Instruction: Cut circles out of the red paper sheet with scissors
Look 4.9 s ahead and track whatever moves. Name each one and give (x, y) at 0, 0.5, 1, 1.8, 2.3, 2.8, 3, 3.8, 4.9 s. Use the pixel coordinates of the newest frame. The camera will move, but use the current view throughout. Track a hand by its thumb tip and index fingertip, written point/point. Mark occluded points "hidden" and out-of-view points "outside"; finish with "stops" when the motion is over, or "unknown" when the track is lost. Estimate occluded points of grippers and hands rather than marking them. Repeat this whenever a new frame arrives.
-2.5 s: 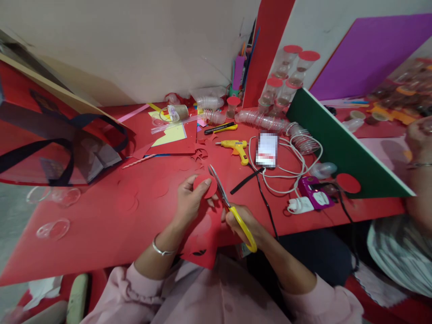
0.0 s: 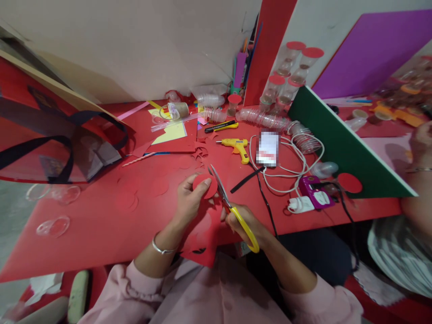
yellow-handled scissors: (229, 205) (229, 205) (228, 205) (240, 189) (246, 187) (252, 185) (254, 183) (263, 181) (254, 186)
red paper circle: (205, 186) (204, 185) (203, 183) (217, 190) (227, 196) (231, 197) (232, 195) (236, 191) (233, 198)
left hand: (210, 178)/(209, 185) (210, 177)/(210, 185) (208, 176)/(208, 183) (224, 185)/(220, 187) (239, 201)/(232, 187) (236, 201)/(230, 186) (237, 202)/(229, 183) (234, 201)/(228, 180) (233, 196)/(228, 192)
right hand: (228, 213)/(225, 222) (226, 213)/(227, 223) (225, 212)/(229, 225) (225, 203)/(232, 197) unknown

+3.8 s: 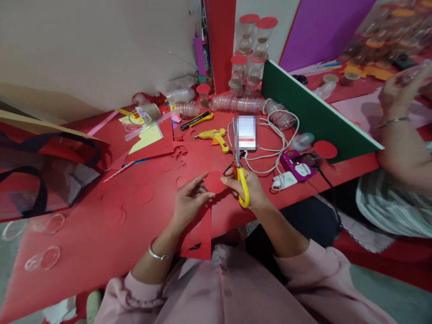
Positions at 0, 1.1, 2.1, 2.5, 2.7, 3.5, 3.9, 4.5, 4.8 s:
yellow-handled scissors: (239, 167) (231, 174) (216, 195) (214, 195) (214, 195) (214, 196) (227, 179) (238, 174) (238, 172)
red paper circle: (215, 183) (213, 190) (186, 182) (183, 182) (183, 182) (183, 183) (192, 183) (207, 187) (215, 193)
left hand: (215, 193)/(207, 174) (213, 189)/(210, 185) (191, 181)/(190, 184) (189, 182)/(188, 187) (189, 182)/(188, 187) (189, 182)/(188, 187) (198, 184)/(197, 190) (209, 187)/(211, 187) (216, 194)/(217, 197)
right hand: (220, 176)/(228, 176) (215, 186)/(223, 182) (209, 202)/(215, 212) (207, 204)/(214, 212) (207, 204)/(214, 213) (207, 205)/(217, 214) (209, 190)/(218, 193) (211, 187)/(220, 184) (215, 179)/(221, 185)

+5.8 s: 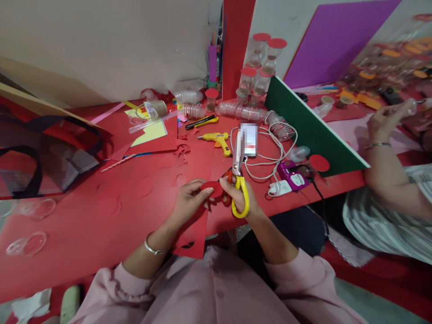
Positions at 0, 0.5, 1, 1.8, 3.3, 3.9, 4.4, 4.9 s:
yellow-handled scissors: (238, 175) (237, 175) (230, 184) (217, 200) (228, 184) (236, 179) (234, 180) (240, 174)
red paper circle: (212, 189) (215, 193) (201, 186) (190, 187) (204, 187) (207, 190) (212, 192) (214, 188)
left hand: (213, 189)/(214, 194) (217, 194)/(218, 198) (201, 181)/(199, 182) (191, 183)/(189, 184) (206, 182)/(200, 186) (207, 185)/(204, 190) (217, 195)/(216, 185) (220, 200)/(214, 176)

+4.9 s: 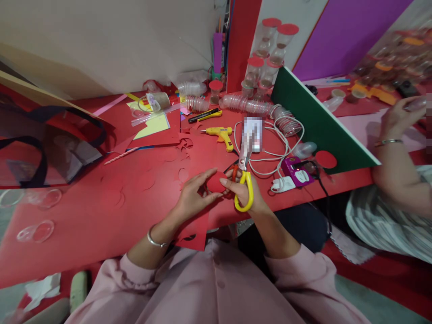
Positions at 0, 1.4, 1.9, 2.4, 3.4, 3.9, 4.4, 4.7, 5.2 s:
yellow-handled scissors: (243, 169) (231, 198) (228, 205) (228, 206) (229, 206) (236, 184) (234, 160) stops
red paper circle: (217, 183) (199, 187) (199, 190) (199, 192) (200, 192) (205, 188) (207, 171) (210, 173) (179, 158)
left hand: (222, 195)/(217, 171) (201, 179)/(198, 183) (202, 183)/(197, 187) (203, 185)/(197, 190) (203, 185)/(198, 189) (206, 181)/(203, 185) (217, 185)/(206, 161) (213, 183)/(206, 163) (184, 163)/(176, 150)
right hand: (219, 178)/(226, 178) (223, 204)/(222, 215) (222, 213)/(226, 224) (222, 216)/(228, 224) (221, 218)/(231, 226) (217, 196)/(226, 195) (211, 170)/(216, 168) (214, 169)/(220, 167) (218, 166)/(219, 177)

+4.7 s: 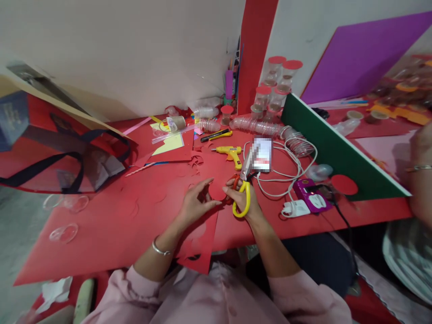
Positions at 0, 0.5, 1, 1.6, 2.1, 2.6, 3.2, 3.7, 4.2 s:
yellow-handled scissors: (243, 179) (241, 182) (254, 185) (237, 198) (224, 200) (229, 206) (251, 207) (244, 201) (237, 200)
red paper circle: (217, 191) (190, 175) (177, 190) hidden hidden hidden hidden hidden hidden
red paper sheet with circular cutouts: (193, 214) (193, 214) (193, 214) (192, 208) (188, 215) (193, 219) (212, 209) (205, 201) (195, 199)
left hand: (220, 201)/(214, 180) (194, 179)/(187, 167) (176, 206)/(174, 197) (201, 254)/(210, 234) (209, 276)/(205, 249) (188, 259)/(193, 240) (211, 238)/(213, 213) (179, 181)/(181, 185) (194, 188)/(184, 193)
right hand: (221, 187)/(228, 186) (225, 185)/(226, 195) (236, 186)/(237, 193) (222, 207)/(229, 213) (212, 211)/(221, 216) (212, 219)/(219, 217) (230, 222)/(239, 213) (228, 220)/(236, 214) (222, 216)/(237, 217)

